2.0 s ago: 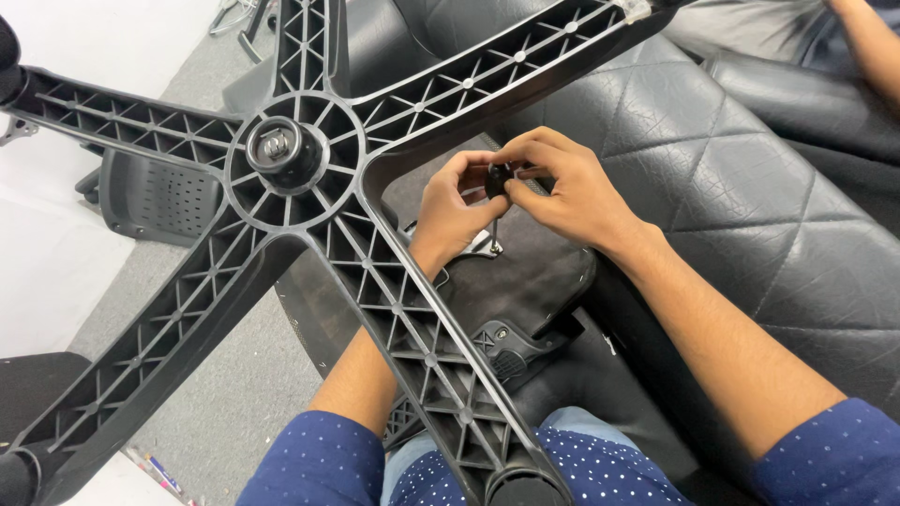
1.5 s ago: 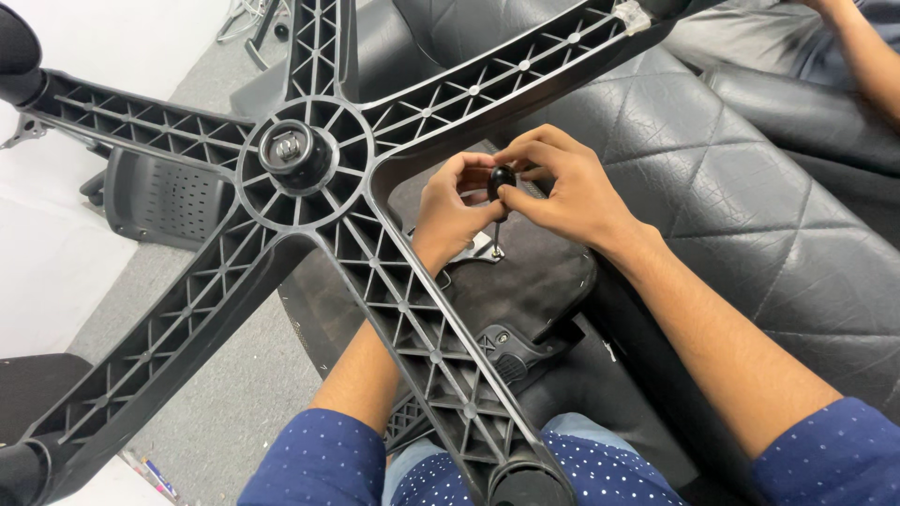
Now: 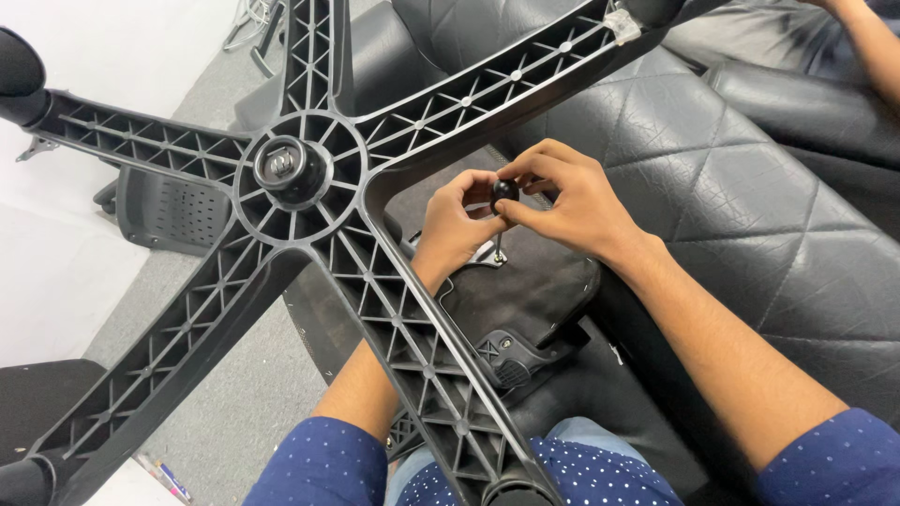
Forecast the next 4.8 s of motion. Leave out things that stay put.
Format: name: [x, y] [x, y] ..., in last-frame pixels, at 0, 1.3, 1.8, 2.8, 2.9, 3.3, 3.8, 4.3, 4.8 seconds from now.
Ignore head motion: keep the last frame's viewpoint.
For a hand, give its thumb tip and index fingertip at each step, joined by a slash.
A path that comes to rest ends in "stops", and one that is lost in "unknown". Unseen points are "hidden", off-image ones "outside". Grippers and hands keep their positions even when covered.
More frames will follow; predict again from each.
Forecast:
right hand: [506, 206]/[501, 176] [514, 205]/[505, 169] [512, 202]/[510, 174] [521, 207]/[521, 179] [527, 202]/[521, 168] [522, 206]/[514, 178] [516, 206]/[518, 177] [523, 205]/[516, 180] [524, 202]/[519, 175]

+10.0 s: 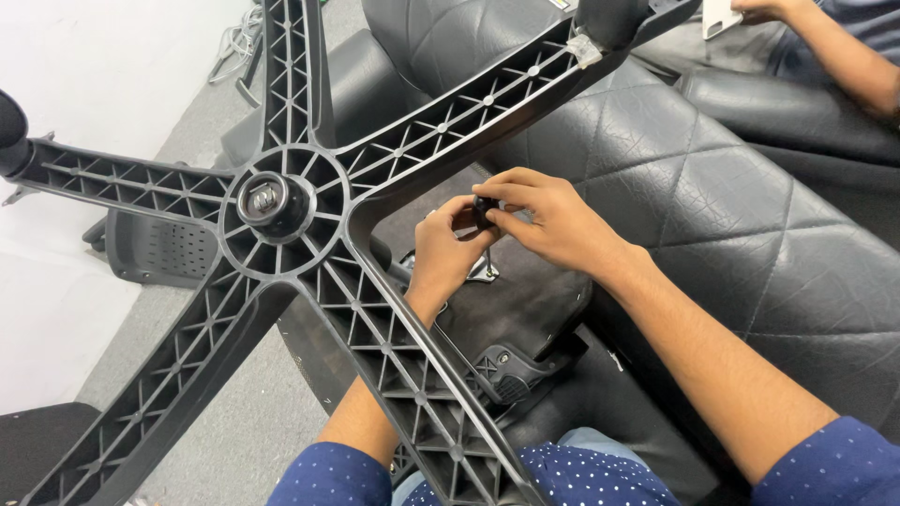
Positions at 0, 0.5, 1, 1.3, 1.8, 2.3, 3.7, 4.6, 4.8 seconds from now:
black-handled screwdriver: [485, 215] [480, 214] [487, 217] [488, 219] [480, 223] [472, 249] [485, 215] [495, 217] [502, 219]
left hand: [504, 226]/[491, 204] [503, 225]/[491, 201] [490, 229]/[485, 203] [498, 232]/[493, 202] [495, 254]/[479, 256] [495, 269]/[490, 265] [519, 214]/[514, 222] [528, 229]/[527, 231] [530, 234]/[536, 227]
right hand: [493, 217]/[475, 191] [486, 219]/[473, 190] [491, 216]/[473, 188] [484, 225]/[480, 194] [478, 234]/[461, 203] [477, 260]/[450, 231] [472, 224]/[491, 196] [476, 216]/[507, 205] [480, 219]/[512, 208]

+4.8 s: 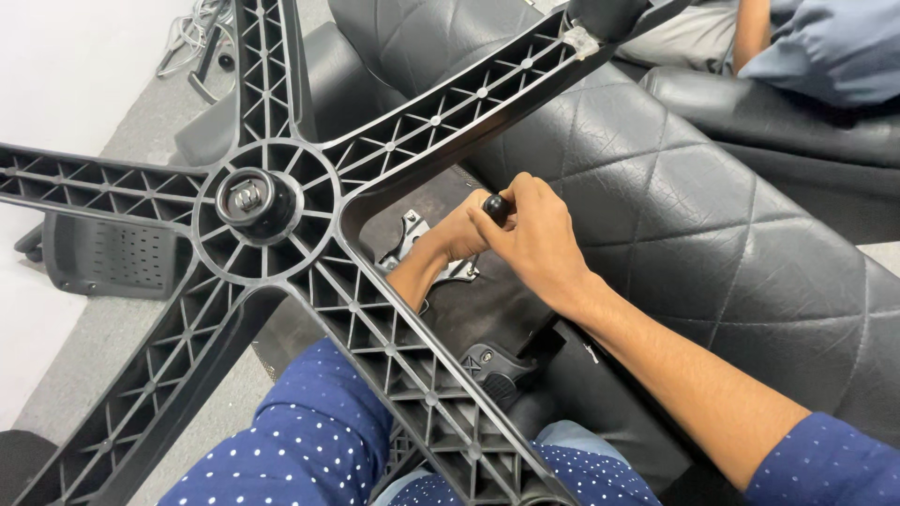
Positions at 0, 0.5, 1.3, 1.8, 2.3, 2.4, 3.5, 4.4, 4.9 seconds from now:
black-handled screwdriver: [494, 212] [485, 233] [411, 336] [329, 384] hidden hidden [298, 277] [284, 273] [281, 274]
left hand: [519, 229]/[525, 222] [510, 235]/[508, 231] [435, 371]/[428, 365] [350, 409]/[362, 393] [328, 377]/[341, 363] [328, 374]/[343, 360] [310, 294]/[343, 273] [293, 292]/[322, 270] [287, 295]/[313, 279]
right hand: [475, 212]/[507, 202] [466, 252]/[487, 213] [401, 330]/[412, 321] [279, 404]/[310, 386] [271, 397]/[292, 367] [289, 386]/[308, 366] [239, 280]/[264, 266] [243, 276]/[260, 253] [245, 279]/[263, 256]

